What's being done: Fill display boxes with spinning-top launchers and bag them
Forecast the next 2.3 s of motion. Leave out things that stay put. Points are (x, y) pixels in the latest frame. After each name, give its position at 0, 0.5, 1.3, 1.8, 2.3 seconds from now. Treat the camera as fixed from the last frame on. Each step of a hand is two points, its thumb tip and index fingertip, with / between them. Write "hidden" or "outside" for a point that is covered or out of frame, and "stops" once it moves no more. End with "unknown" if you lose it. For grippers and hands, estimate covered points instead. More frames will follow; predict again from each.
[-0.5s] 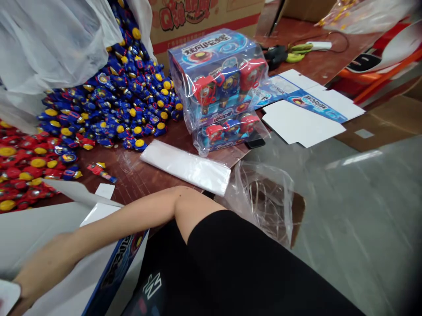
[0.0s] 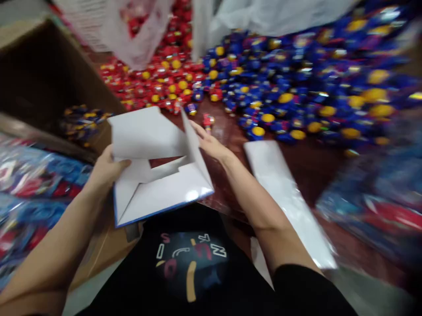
blue and white cardboard display box: (160, 171) (162, 189) (138, 175) (148, 122) (150, 118)
right hand: (188, 136)/(182, 119) (184, 173)/(172, 153) (174, 149)/(184, 136) (191, 137)/(200, 132) (172, 145)/(177, 137)

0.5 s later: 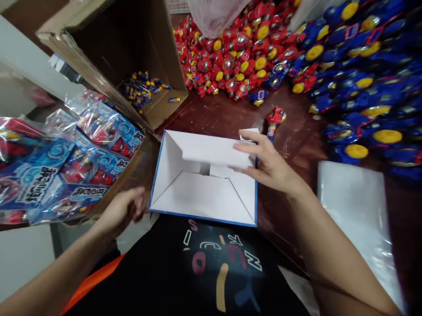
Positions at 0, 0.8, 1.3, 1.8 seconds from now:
blue and white cardboard display box: (206, 178) (190, 157) (215, 99) (213, 94)
right hand: (236, 170)/(232, 144) (253, 143)/(259, 129) (263, 131)/(275, 128) (230, 134)/(232, 125)

